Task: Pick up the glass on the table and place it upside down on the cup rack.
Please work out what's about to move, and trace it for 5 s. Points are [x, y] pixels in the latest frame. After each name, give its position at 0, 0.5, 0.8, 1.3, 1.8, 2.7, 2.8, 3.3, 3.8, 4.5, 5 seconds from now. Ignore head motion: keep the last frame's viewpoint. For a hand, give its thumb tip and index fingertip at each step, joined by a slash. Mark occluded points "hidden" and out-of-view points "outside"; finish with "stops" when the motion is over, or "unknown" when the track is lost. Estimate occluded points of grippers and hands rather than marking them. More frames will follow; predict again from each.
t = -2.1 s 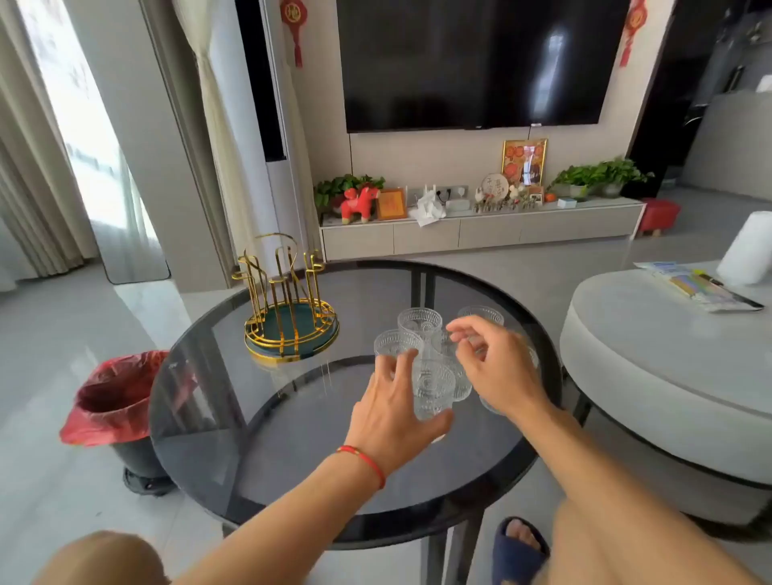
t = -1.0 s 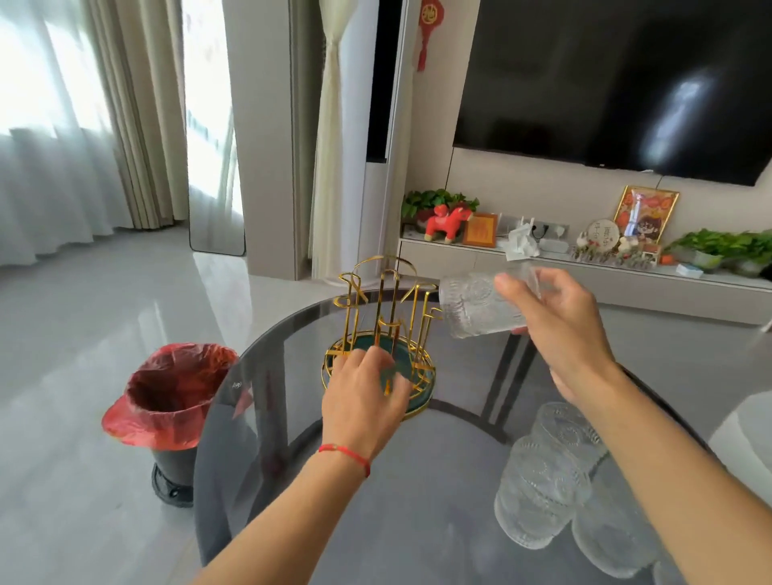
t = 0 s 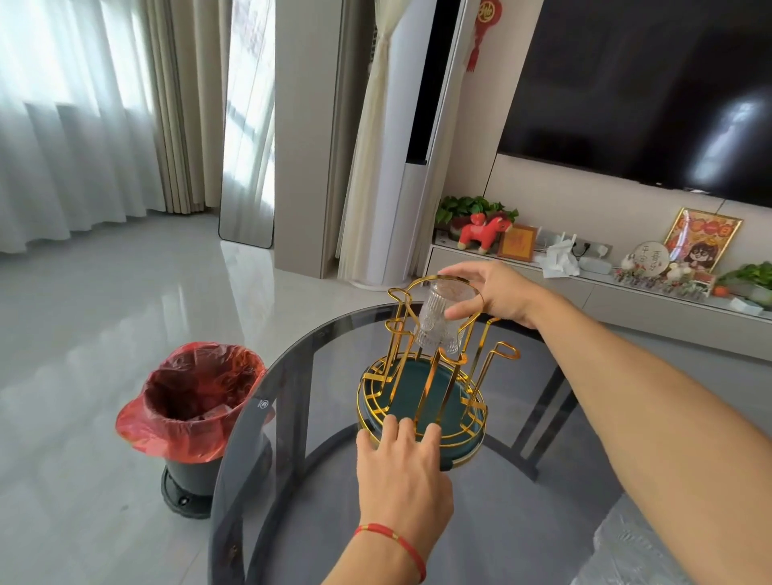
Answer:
clear patterned glass: [613, 569] [613, 569] [613, 569] outside [538, 507] [523, 322] [502, 247] [417, 260] [392, 309] [390, 316] [390, 316]
left hand: [436, 464]/[427, 432] [432, 469]/[428, 428] [472, 476]/[452, 437] outside/[629, 511] [570, 521]/[519, 456] [445, 486]/[449, 435] [441, 486]/[448, 434] [439, 487]/[440, 424] [441, 492]/[441, 431] [441, 489]/[438, 433] outside/[609, 481]
right hand: [447, 319]/[440, 279] [483, 314]/[475, 284] [589, 399]/[571, 377] [739, 577]/[712, 564] [653, 572]/[642, 520] [564, 339]/[585, 279] [525, 250]/[554, 209] [421, 229]/[437, 218] [387, 286]/[401, 265] [493, 350]/[488, 321] [748, 558]/[713, 537]

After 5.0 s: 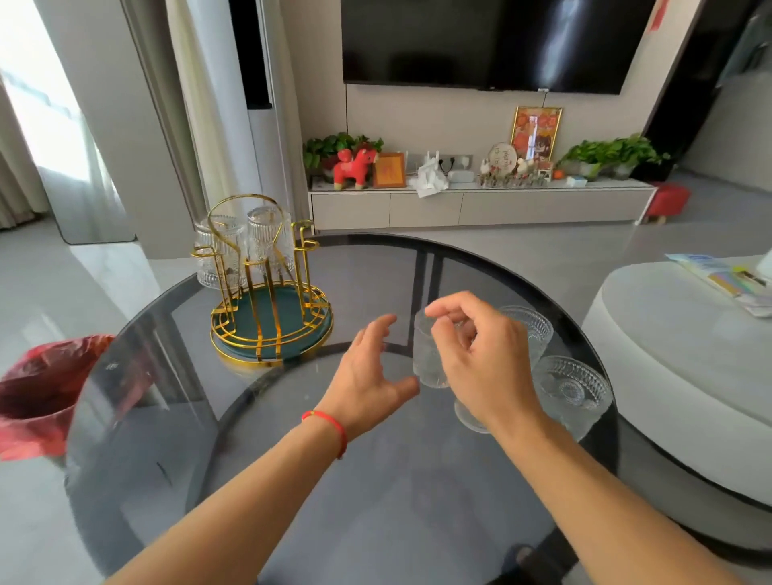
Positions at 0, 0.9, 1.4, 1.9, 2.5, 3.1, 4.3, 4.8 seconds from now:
clear patterned glass: [435, 349] [360, 346] [361, 330] [335, 202] [305, 243] [304, 249] stops
clear patterned glass: [475, 408] [475, 408] [475, 408] [475, 408] [475, 408] [475, 408] [453, 396] [365, 349]
left hand: [419, 379]/[397, 316] [344, 322]/[339, 323] [299, 343]/[288, 323] [295, 372]/[290, 338] [293, 368]/[286, 336] [295, 365]/[289, 340] [483, 412]/[449, 347] [335, 311]/[345, 330]
right hand: [444, 319]/[427, 315] [400, 335]/[389, 315] [365, 327]/[384, 298] [322, 178]/[362, 166] [284, 239]/[309, 203] [299, 238]/[318, 209] [501, 321]/[481, 308] [372, 343]/[373, 330]

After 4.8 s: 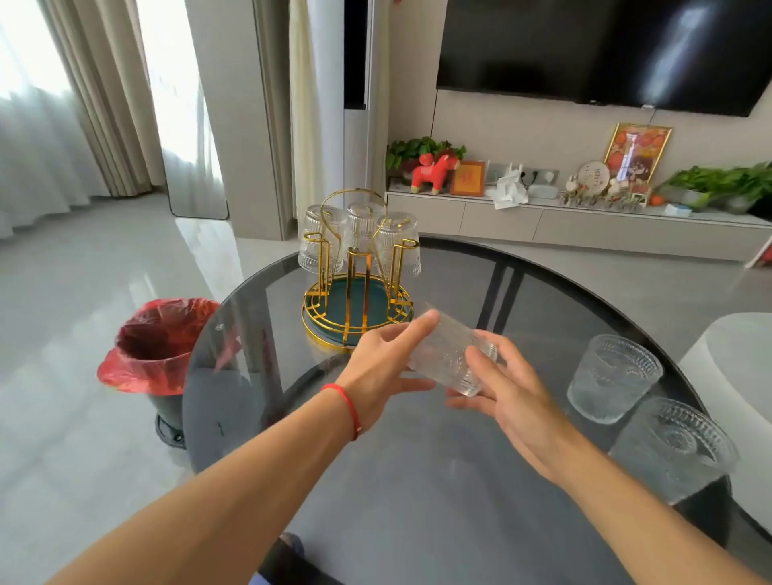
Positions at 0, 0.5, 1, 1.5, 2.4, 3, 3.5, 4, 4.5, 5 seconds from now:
clear patterned glass: [452, 352] [370, 218] [328, 241] [315, 268] stops
clear patterned glass: [671, 449] hidden hidden hidden [645, 447] [528, 379] [459, 323] [471, 254] [413, 245] [406, 271]
left hand: [434, 310]/[434, 330] [384, 383]/[383, 335] [383, 386]/[378, 344] [379, 382]/[372, 351] [599, 464]/[600, 400] [565, 416]/[528, 346] [470, 323]/[434, 301] [384, 360]/[380, 327] [382, 359]/[375, 337] [385, 360]/[380, 336]
right hand: [466, 348]/[462, 335] [368, 204]/[399, 173] [312, 219]/[341, 190] [306, 252]/[328, 221] [615, 424]/[681, 378] [601, 373]/[578, 359] [497, 323]/[470, 320] [491, 235]/[510, 229] [409, 214]/[427, 201] [383, 253]/[395, 232]

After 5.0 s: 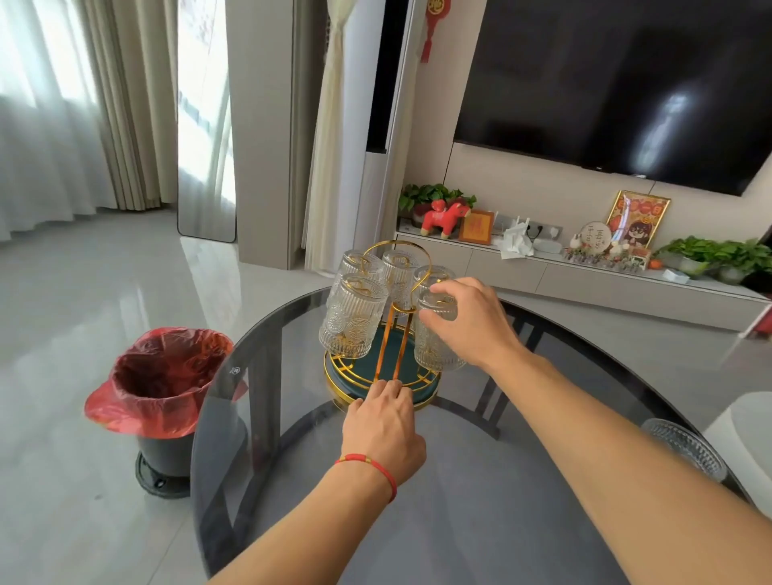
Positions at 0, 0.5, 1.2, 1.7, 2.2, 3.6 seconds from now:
clear patterned glass: [682, 455] [682, 455] [682, 455] [621, 475] [500, 417] [389, 338]
left hand: [414, 427]/[408, 397] [414, 434]/[407, 398] [742, 524]/[646, 403] [666, 503]/[607, 425] [486, 386]/[472, 370] [404, 465]/[405, 428]
right hand: [421, 309]/[432, 287] [475, 362]/[478, 316] [768, 490]/outside [658, 460]/[648, 451] [529, 409]/[492, 408] [374, 303]/[386, 289]

